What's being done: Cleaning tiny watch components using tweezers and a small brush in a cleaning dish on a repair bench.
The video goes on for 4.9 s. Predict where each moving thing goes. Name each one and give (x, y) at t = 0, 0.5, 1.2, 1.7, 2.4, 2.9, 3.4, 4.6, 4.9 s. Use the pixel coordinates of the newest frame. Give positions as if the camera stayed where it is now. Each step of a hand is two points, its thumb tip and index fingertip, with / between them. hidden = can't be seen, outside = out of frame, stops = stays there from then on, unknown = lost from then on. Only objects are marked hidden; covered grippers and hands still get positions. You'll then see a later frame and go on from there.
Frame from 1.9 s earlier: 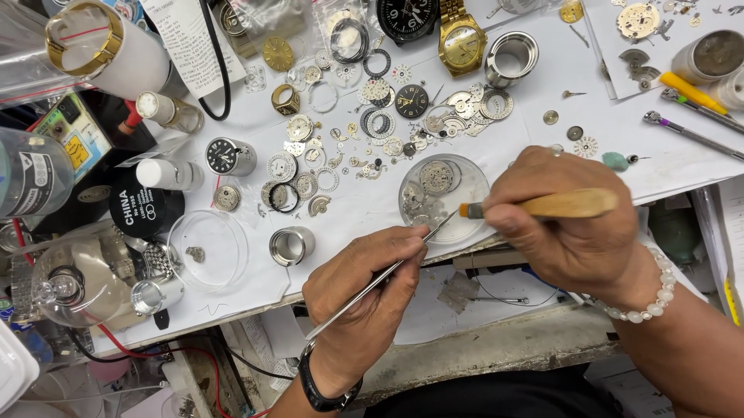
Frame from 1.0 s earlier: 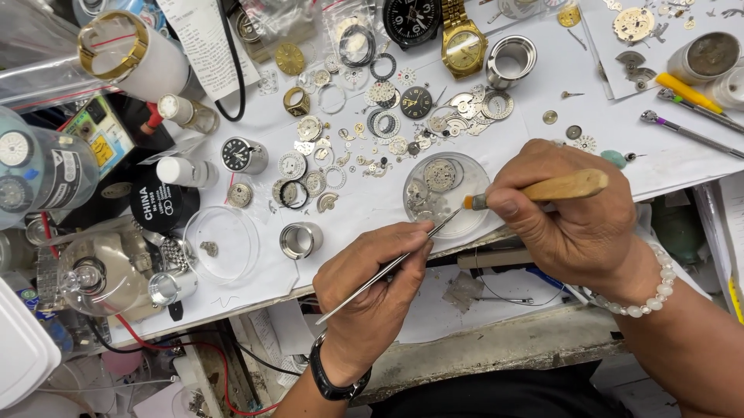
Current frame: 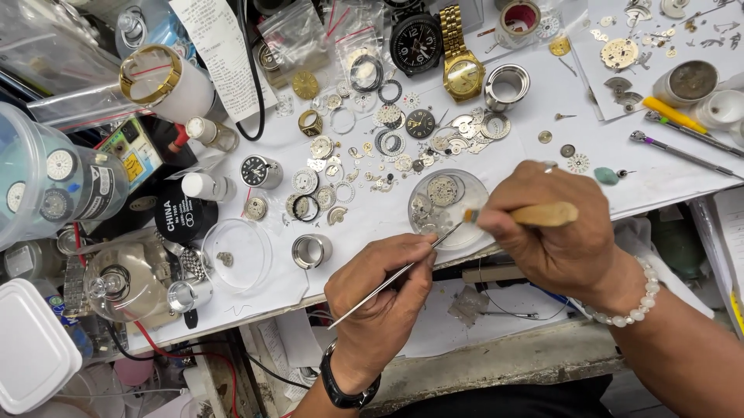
metal tweezers: (395, 276) (394, 277) (449, 305) (416, 283) (408, 275) (375, 286) (375, 279) (403, 261) (391, 262)
small wooden-handled brush: (521, 216) (504, 220) (541, 193) (536, 194) (520, 198) (534, 208) (542, 199) (550, 193) (552, 190)
left hand: (434, 255)/(430, 250) (435, 255)/(431, 247) (470, 273)/(467, 276) (450, 259)/(445, 249) (448, 244)/(442, 240) (415, 264)/(406, 255) (416, 255)/(411, 248) (443, 240)/(439, 232) (435, 243)/(431, 227)
right hand: (478, 224)/(481, 216) (474, 225)/(481, 220) (513, 194)/(508, 196) (506, 195)/(504, 193) (492, 200)/(489, 200) (498, 214)/(493, 206) (510, 198)/(504, 195) (519, 193)/(510, 195) (520, 188)/(512, 191)

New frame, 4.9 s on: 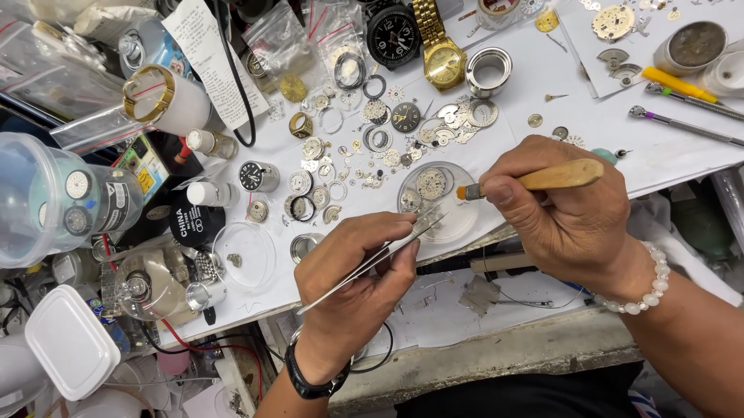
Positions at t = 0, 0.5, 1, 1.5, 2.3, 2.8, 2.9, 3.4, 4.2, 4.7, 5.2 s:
metal tweezers: (371, 264) (371, 269) (375, 238) (382, 247) (382, 251) (359, 277) (366, 285) (377, 283) (367, 274) (372, 269) (376, 266)
small wooden-handled brush: (530, 182) (498, 185) (495, 183) (510, 190) (499, 190) (522, 186) (519, 191) (524, 193) (529, 193) (531, 191) (525, 191)
left hand: (415, 242)/(407, 227) (413, 248)/(411, 237) (418, 236)/(421, 221) (422, 236)/(420, 230) (421, 238)/(420, 231) (407, 258)/(394, 243) (408, 262)/(396, 251) (416, 255)/(412, 250) (408, 251)/(401, 244) (413, 245)/(406, 239) (415, 239)/(408, 235)
right hand: (496, 183)/(493, 185) (472, 188)/(474, 195) (470, 185)/(481, 207) (475, 195)/(477, 198) (468, 193)/(472, 188) (486, 185)/(489, 190) (485, 190)/(487, 193) (493, 191)/(493, 194) (495, 190)/(493, 191) (497, 187)/(493, 189) (489, 187)/(486, 192)

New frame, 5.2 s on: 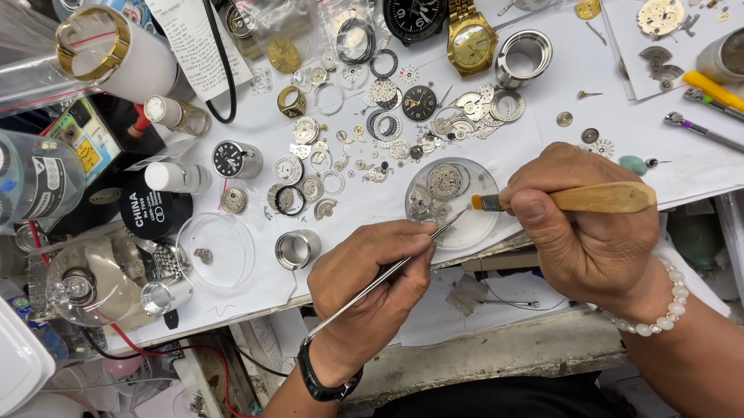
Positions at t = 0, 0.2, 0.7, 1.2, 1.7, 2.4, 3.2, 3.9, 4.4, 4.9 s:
metal tweezers: (385, 275) (385, 277) (385, 277) (387, 275) (388, 272) (389, 272) (392, 269) (390, 271) (370, 275) (352, 283)
small wooden-handled brush: (564, 200) (547, 206) (529, 207) (559, 201) (532, 209) (581, 188) (550, 204) (556, 202) (584, 191) (541, 234)
left hand: (430, 245)/(426, 242) (428, 249)/(424, 244) (426, 246)/(418, 244) (431, 246)/(426, 240) (433, 244)/(428, 238) (431, 243)/(426, 240) (436, 241)/(429, 239) (433, 243)/(426, 239) (417, 252)/(405, 242) (405, 258)/(388, 251)
right hand: (524, 192)/(514, 196) (501, 207)/(499, 201) (493, 211)/(492, 211) (515, 204)/(510, 210) (492, 209)/(488, 208) (533, 189)/(522, 195) (501, 206)/(498, 204) (503, 205)/(499, 204) (539, 187)/(533, 195) (489, 236)/(491, 231)

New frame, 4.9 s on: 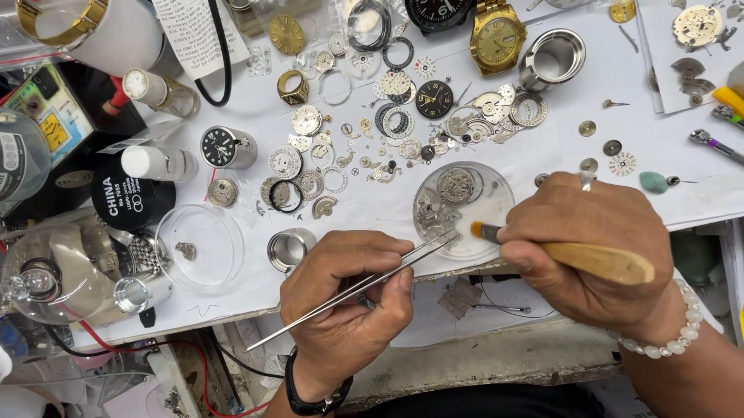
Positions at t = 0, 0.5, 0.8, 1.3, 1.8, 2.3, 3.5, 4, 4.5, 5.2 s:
metal tweezers: (352, 291) (387, 293) (392, 290) (390, 289) (392, 289) (390, 291) (396, 291) stops
small wooden-handled brush: (561, 252) (620, 210) (595, 213) (566, 220) (567, 221) (573, 218) (581, 223) (562, 225) (570, 220) (563, 215)
left hand: (410, 267)/(393, 259) (435, 261)/(430, 256) (440, 259)/(434, 254) (438, 257)/(435, 257) (439, 257)/(435, 255) (440, 263)/(433, 258) (444, 259)/(437, 255) stops
right hand: (505, 251)/(505, 243) (569, 199)/(551, 198) (550, 203)/(532, 201) (529, 212)/(519, 218) (527, 216)/(519, 222) (528, 215)/(520, 209) (536, 214)/(526, 216) (525, 221)/(512, 223) (526, 217)/(512, 224) (518, 218)/(513, 212)

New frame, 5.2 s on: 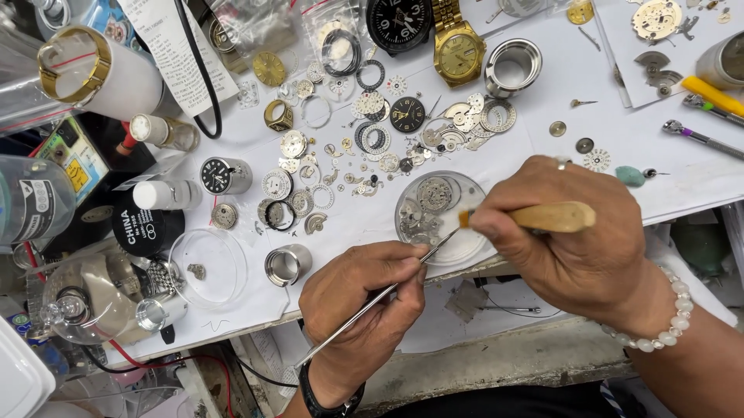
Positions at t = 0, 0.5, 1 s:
small wooden-handled brush: (527, 217) (521, 222) (523, 234)
right hand: (482, 223)/(482, 217) (476, 231)/(480, 222) (479, 240)/(482, 236)

